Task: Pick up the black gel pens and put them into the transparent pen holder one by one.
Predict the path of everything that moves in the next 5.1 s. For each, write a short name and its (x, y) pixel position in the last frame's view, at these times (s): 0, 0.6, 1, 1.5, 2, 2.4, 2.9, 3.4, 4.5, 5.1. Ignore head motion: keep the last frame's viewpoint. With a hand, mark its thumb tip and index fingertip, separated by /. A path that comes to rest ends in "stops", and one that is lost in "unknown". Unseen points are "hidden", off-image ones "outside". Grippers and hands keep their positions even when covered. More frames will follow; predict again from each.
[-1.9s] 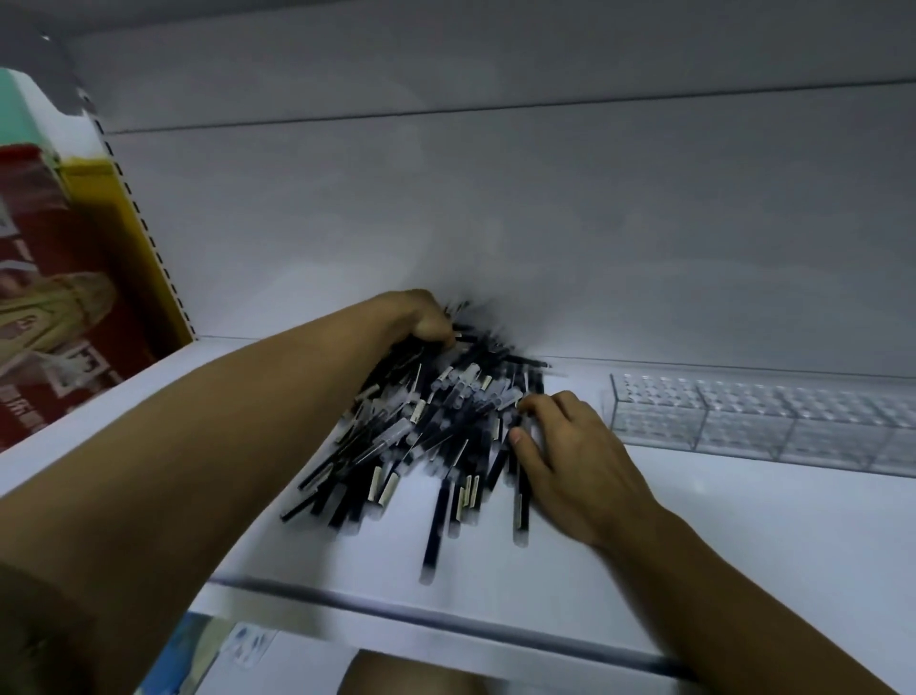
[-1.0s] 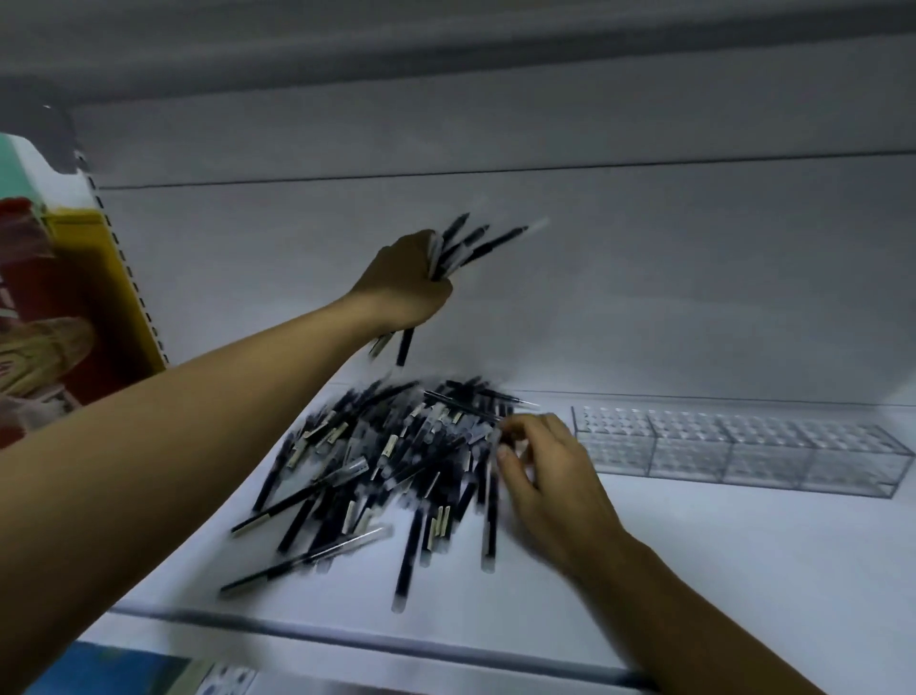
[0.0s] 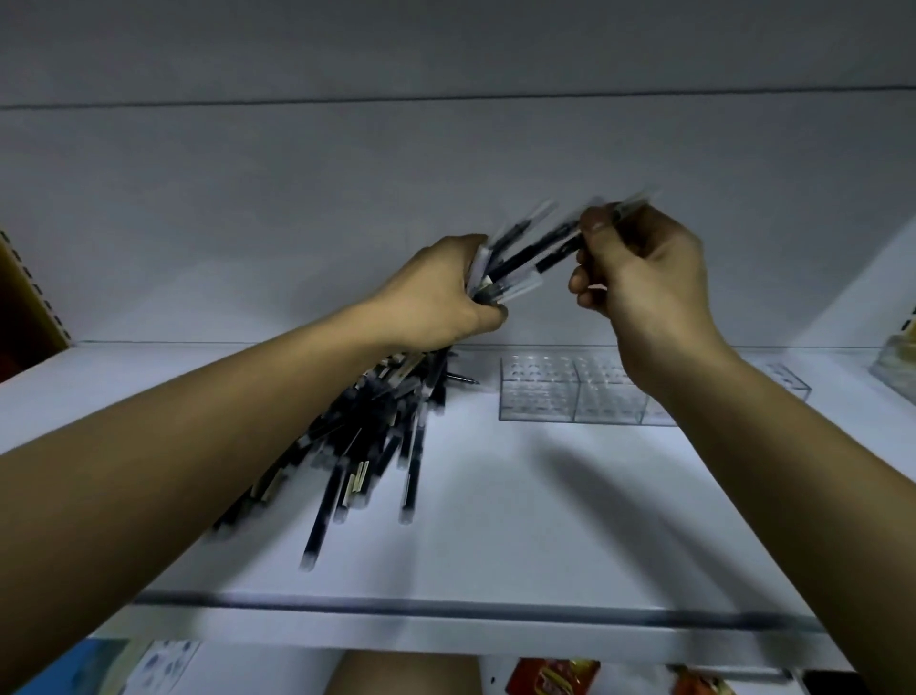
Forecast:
bunch of black gel pens: (487, 287) (464, 287) (453, 326) (228, 419) outside outside outside outside outside (450, 306)
black gel pen: outside outside outside outside outside outside outside outside (286, 479) (576, 320)
left hand: (506, 312)/(494, 285) (518, 301)/(508, 305) (508, 353)/(501, 330) (326, 421)/(261, 450) outside outside outside outside outside (491, 294)/(484, 305)
right hand: (591, 213)/(581, 230) (538, 246)/(528, 267) (557, 197)/(541, 143) (479, 324)/(465, 250) outside outside outside outside (323, 494)/(302, 467) (594, 326)/(579, 312)

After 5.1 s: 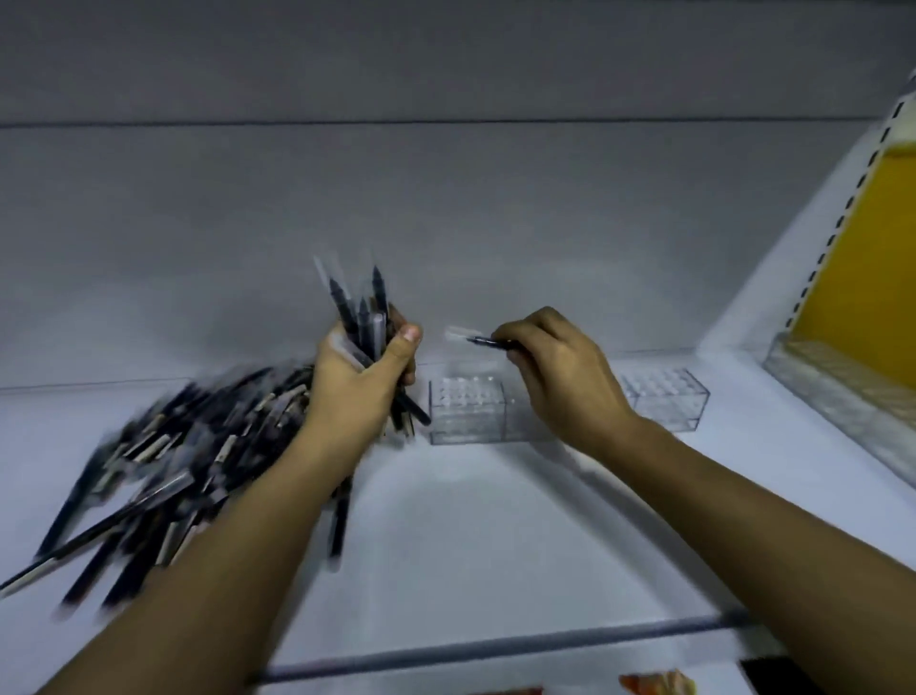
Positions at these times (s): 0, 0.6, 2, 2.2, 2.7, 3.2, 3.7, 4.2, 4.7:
bunch of black gel pens: (366, 341) (354, 353) (347, 338) (350, 336) (418, 345) (356, 349) (364, 345) (364, 349) (372, 345)
black gel pen: (498, 342) (515, 304) (442, 358) (442, 358) (442, 358) (442, 358) (442, 358) (442, 358) hidden
black gel pen: hidden hidden hidden hidden (433, 358) (500, 317) (464, 345) (447, 355) (441, 366)
left hand: (408, 327)/(402, 338) (390, 334)/(385, 345) (384, 319)/(370, 329) (412, 327)/(381, 339) (464, 361)/(420, 334) (397, 326)/(380, 336) (398, 332)/(389, 315) (402, 338)/(397, 319) (408, 331)/(410, 322)
right hand: (514, 348)/(500, 334) (513, 316)/(501, 297) (441, 362)/(452, 306) (416, 366)/(428, 346) (425, 361)/(440, 359) (523, 289)/(523, 284) (464, 331)/(461, 310) (438, 348)/(443, 285) (445, 326)/(445, 303)

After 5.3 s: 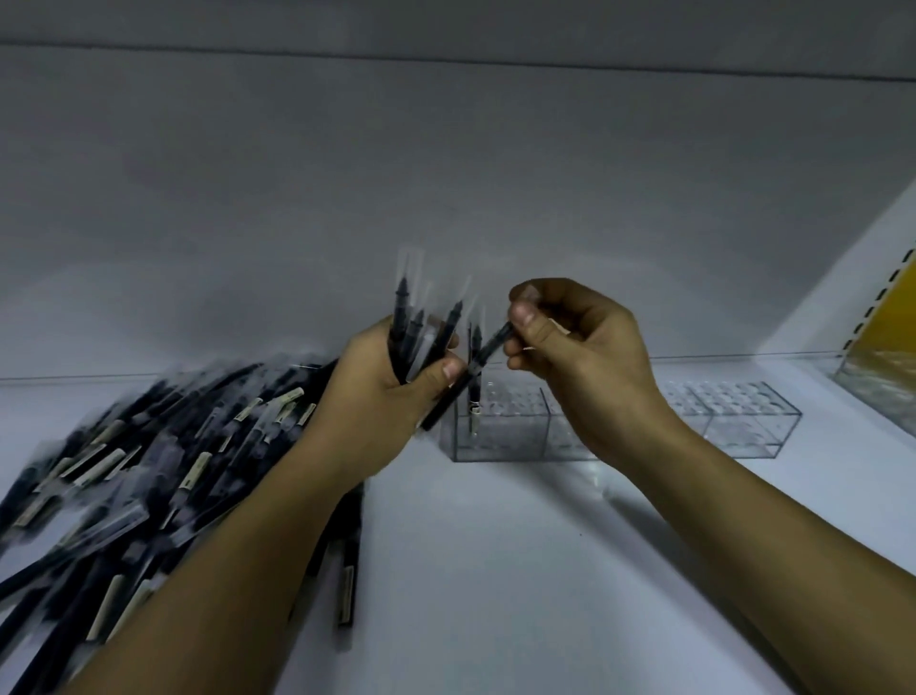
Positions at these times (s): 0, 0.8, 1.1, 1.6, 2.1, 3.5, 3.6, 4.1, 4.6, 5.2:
bunch of black gel pens: (414, 348) (371, 346) (381, 351) (385, 343) (356, 339) (389, 366) (386, 364) (396, 367) (373, 363) (407, 374)
black gel pen: (479, 361) (481, 364) (481, 368) (468, 384) stops
black gel pen: hidden hidden hidden hidden (501, 332) (500, 353) (500, 352) (509, 362) stops
black gel pen: hidden hidden hidden hidden hidden hidden hidden (461, 372) (478, 332) (470, 324)
left hand: (455, 358)/(453, 359) (406, 331)/(416, 318) (416, 334)/(429, 326) (433, 331)/(435, 326) (393, 316)/(405, 324) (426, 364)/(436, 355) (425, 360)/(437, 344) (453, 381)/(443, 377) (412, 346)/(418, 364) (446, 370)/(458, 377)
right hand: (513, 311)/(514, 306) (478, 314)/(493, 294) (472, 321)/(493, 289) (480, 327)/(498, 298) (546, 275)/(534, 287) (501, 313)/(504, 303) (501, 313)/(503, 304) (486, 316)/(489, 302) (522, 291)/(516, 294) (549, 272)/(542, 242)

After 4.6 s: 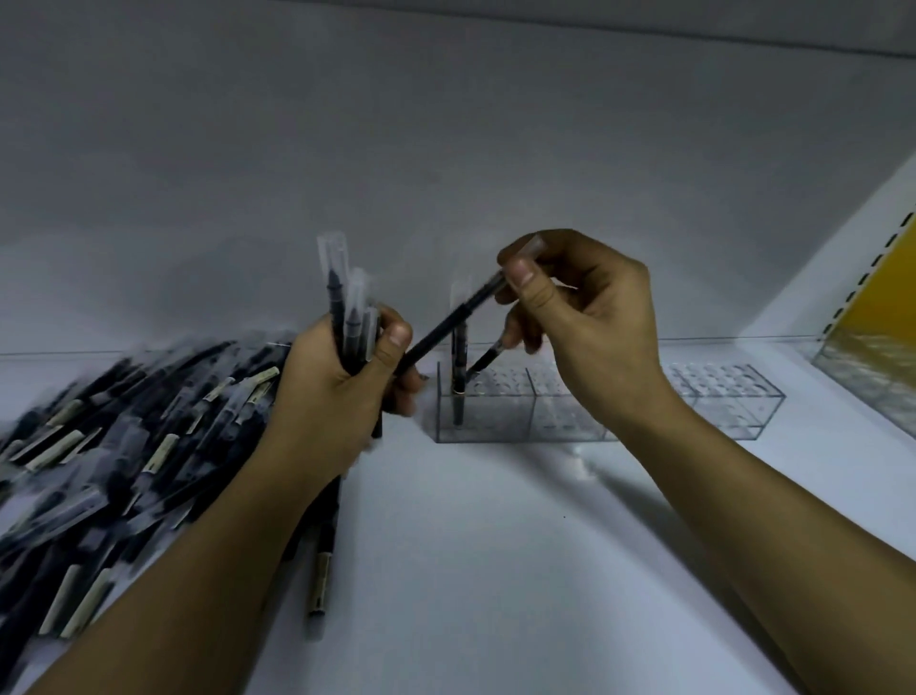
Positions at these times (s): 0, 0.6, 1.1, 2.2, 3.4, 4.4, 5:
bunch of black gel pens: (353, 341) (390, 352) (368, 351) (380, 354) (367, 341) (387, 334) (362, 336)
black gel pen: (501, 345) (501, 345) (504, 329) (476, 342) (473, 350) hidden hidden
black gel pen: (465, 310) (457, 301) (413, 288) (432, 301) (486, 336) (470, 358) (470, 358)
black gel pen: hidden hidden hidden hidden hidden (443, 336) (521, 298)
left hand: (396, 323)/(402, 342) (431, 348)/(443, 356) (403, 330)/(429, 331) (415, 340)/(426, 352) (402, 337)/(423, 310) (425, 341)/(446, 339) (388, 329)/(410, 336)
right hand: (512, 266)/(506, 269) (541, 247)/(534, 214) (500, 330)/(503, 326) (474, 331)/(478, 276) (472, 289)/(482, 235) (463, 304)/(457, 293) (559, 248)/(537, 245)

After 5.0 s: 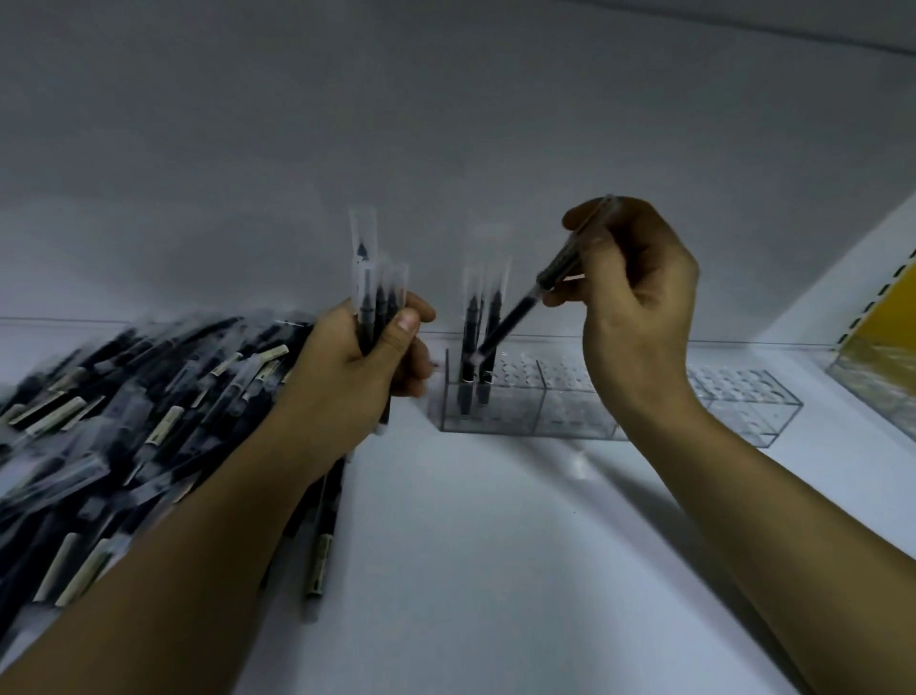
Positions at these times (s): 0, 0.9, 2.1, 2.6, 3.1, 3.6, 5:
bunch of black gel pens: (376, 315) (375, 319) (387, 312) (383, 316) (390, 324) (411, 360) (391, 319)
black gel pen: (544, 284) (492, 347) stops
black gel pen: hidden hidden (545, 293) (553, 282) (517, 323) hidden (510, 320)
black gel pen: hidden hidden hidden hidden hidden (449, 352) (542, 301)
left hand: (404, 310)/(425, 319) (409, 338)/(437, 328) (420, 310)/(442, 335) (403, 342)/(440, 345) (418, 355)/(445, 356) (447, 386)/(457, 388) (414, 314)/(438, 343)
right hand: (586, 234)/(564, 230) (505, 306)/(495, 239) (573, 242)/(582, 201) (578, 248)/(589, 184) (518, 300)/(512, 244) (460, 323)/(467, 312) (560, 251)/(562, 248)

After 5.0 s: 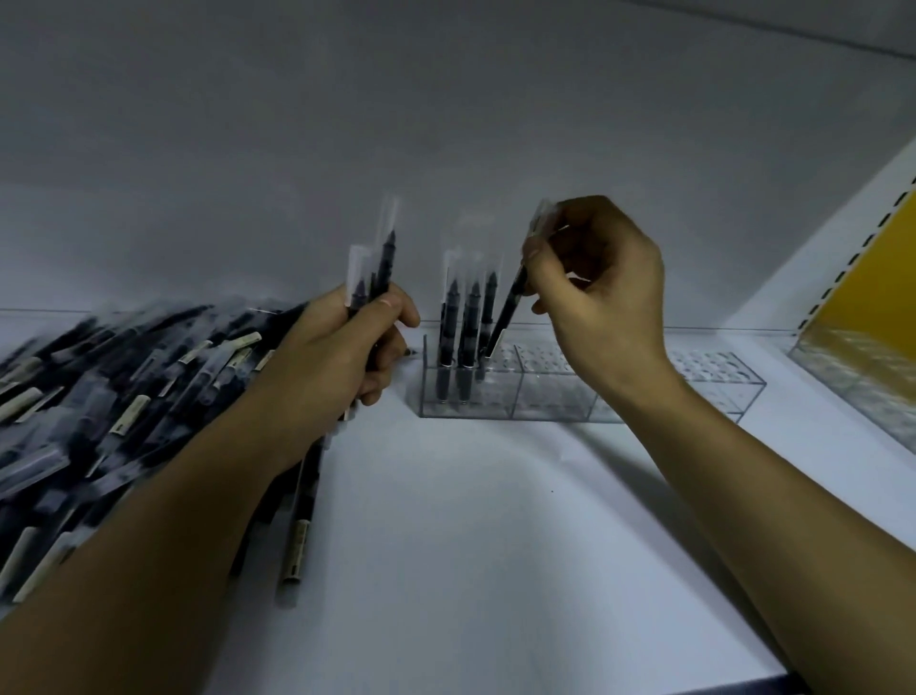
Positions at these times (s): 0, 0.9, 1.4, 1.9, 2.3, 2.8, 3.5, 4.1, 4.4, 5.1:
bunch of black gel pens: (366, 304) (391, 312) (449, 330) hidden hidden hidden hidden hidden hidden hidden
black gel pen: (518, 284) (494, 324) (496, 318) (498, 312) (498, 312) hidden hidden hidden hidden hidden
black gel pen: hidden hidden (493, 308) (542, 273) (527, 292) (502, 320) (488, 332) stops
black gel pen: hidden hidden hidden (384, 329) (377, 323) (397, 313) (454, 312) (567, 273) (551, 274) (505, 315)
left hand: (389, 298)/(415, 327) (416, 305)/(438, 328) (487, 330)/(505, 379) (411, 287)/(436, 326) (383, 288)/(411, 302) (402, 272)/(421, 267) (482, 335)/(454, 309) (459, 391)/(463, 325) (445, 396)/(453, 334) (447, 390)/(450, 333)
right hand: (535, 234)/(537, 232) (492, 298)/(503, 278) (497, 265)/(502, 260) (574, 211)/(559, 195) (538, 236)/(531, 214) (498, 277)/(506, 219) (486, 262)/(482, 248) (621, 188)/(609, 192) (593, 206)/(589, 202) (501, 265)/(503, 246)

